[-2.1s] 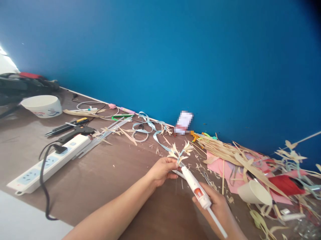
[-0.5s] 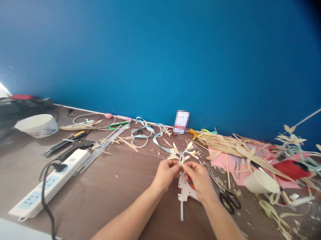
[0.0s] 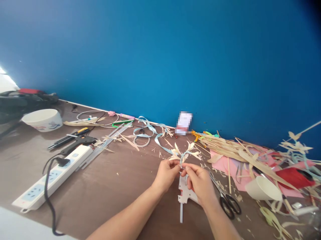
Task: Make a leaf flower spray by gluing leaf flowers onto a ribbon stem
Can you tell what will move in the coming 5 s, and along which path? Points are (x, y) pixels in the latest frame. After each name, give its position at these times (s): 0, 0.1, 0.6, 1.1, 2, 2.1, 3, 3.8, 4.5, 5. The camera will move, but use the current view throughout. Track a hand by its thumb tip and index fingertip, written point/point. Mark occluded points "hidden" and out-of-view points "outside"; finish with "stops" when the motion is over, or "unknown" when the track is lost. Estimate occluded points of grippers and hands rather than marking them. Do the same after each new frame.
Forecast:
right hand: (185, 166)/(181, 165) (185, 166)/(181, 165) (187, 170)/(181, 166) (184, 166)/(185, 167) (186, 165)/(186, 169) (186, 165)/(186, 169) (185, 166)/(185, 170) (189, 170)/(184, 168) (188, 167)/(186, 165) (187, 166)/(185, 168)

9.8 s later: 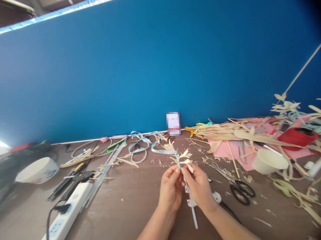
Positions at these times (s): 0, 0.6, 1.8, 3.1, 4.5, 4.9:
white hot glue gun: (190, 195) (190, 195) (190, 195) (190, 195) (198, 187) (201, 184)
leaf flower spray with ribbon-wrapped stem: (179, 160) (179, 160) (178, 162) (174, 162) (176, 166) (175, 167)
left hand: (181, 168)/(182, 166) (181, 168)/(183, 167) (179, 167)/(183, 166) (180, 170)/(181, 174) (179, 168)/(178, 171) (180, 172)/(181, 176)
right hand: (182, 168)/(181, 172) (181, 169)/(181, 172) (180, 171)/(181, 168) (179, 173)/(182, 177) (209, 195)/(201, 183) (207, 195)/(202, 183)

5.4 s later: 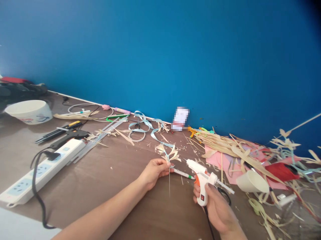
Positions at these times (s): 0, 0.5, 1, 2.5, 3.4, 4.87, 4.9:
white hot glue gun: (202, 176) (197, 180) (193, 184) (190, 186) (189, 191) stops

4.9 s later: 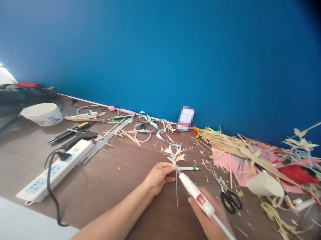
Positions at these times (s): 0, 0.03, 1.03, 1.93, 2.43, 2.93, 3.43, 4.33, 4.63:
white hot glue gun: (196, 194) (196, 194) (197, 184) (186, 179) (186, 176) (185, 179) stops
leaf flower spray with ribbon-wrapped stem: (175, 159) (175, 159) (171, 156) (172, 159) (174, 156) (183, 148) (185, 151) (184, 153) (185, 153)
left hand: (177, 166)/(178, 169) (177, 165)/(177, 169) (174, 161)/(174, 165) (175, 164)/(172, 167) (176, 162)/(173, 165) (187, 154)/(186, 157) (189, 158)/(189, 162) stops
right hand: (191, 197)/(193, 197) (192, 197)/(193, 197) (203, 196)/(201, 185) (196, 187)/(191, 178) (196, 187)/(192, 174) (190, 163)/(187, 160) (187, 161)/(188, 165) (188, 162)/(187, 167) (188, 163)/(188, 168)

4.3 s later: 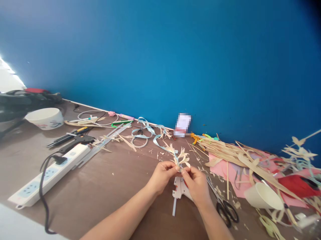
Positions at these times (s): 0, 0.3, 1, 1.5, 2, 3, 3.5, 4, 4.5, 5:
left hand: (182, 167)/(180, 171) (181, 166)/(181, 171) (180, 166)/(181, 172) (181, 167)/(182, 172) (181, 168)/(181, 175) (180, 167)/(181, 173) (181, 171)/(186, 168) (184, 172)/(187, 172) (185, 172)/(185, 170) (183, 170)/(185, 170)

